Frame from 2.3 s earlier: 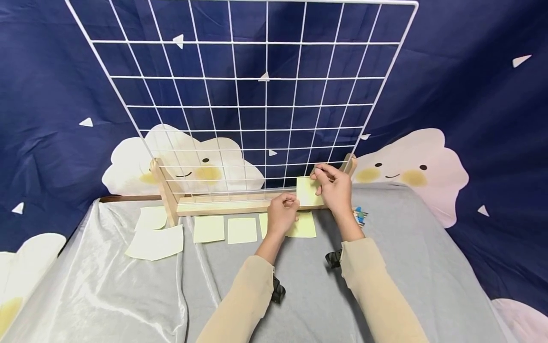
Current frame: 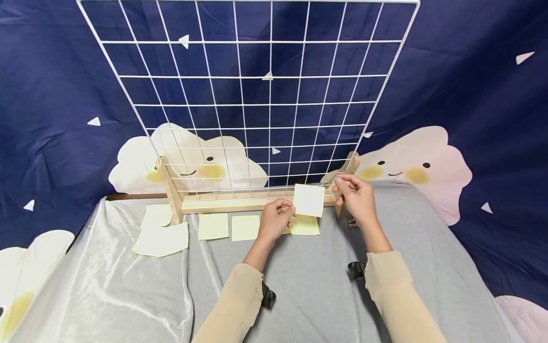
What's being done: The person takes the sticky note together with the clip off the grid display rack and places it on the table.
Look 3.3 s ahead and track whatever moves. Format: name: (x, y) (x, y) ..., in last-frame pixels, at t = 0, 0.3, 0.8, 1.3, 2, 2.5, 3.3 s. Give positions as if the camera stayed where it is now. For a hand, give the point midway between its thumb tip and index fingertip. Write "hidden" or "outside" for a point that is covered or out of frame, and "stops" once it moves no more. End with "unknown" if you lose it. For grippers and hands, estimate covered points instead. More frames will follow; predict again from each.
pale yellow sticky note: (308, 200) (310, 203) (316, 207) (317, 211) (322, 219) (324, 222) (326, 224)
small wooden clip: (333, 186) (338, 188) (346, 191) (355, 196) (361, 202) (359, 206) (358, 208)
left hand: (301, 208) (304, 211) (309, 215) (310, 221) (318, 226) stops
right hand: (343, 178) (348, 179) (356, 182) (365, 189) (372, 195) (372, 199) (370, 209)

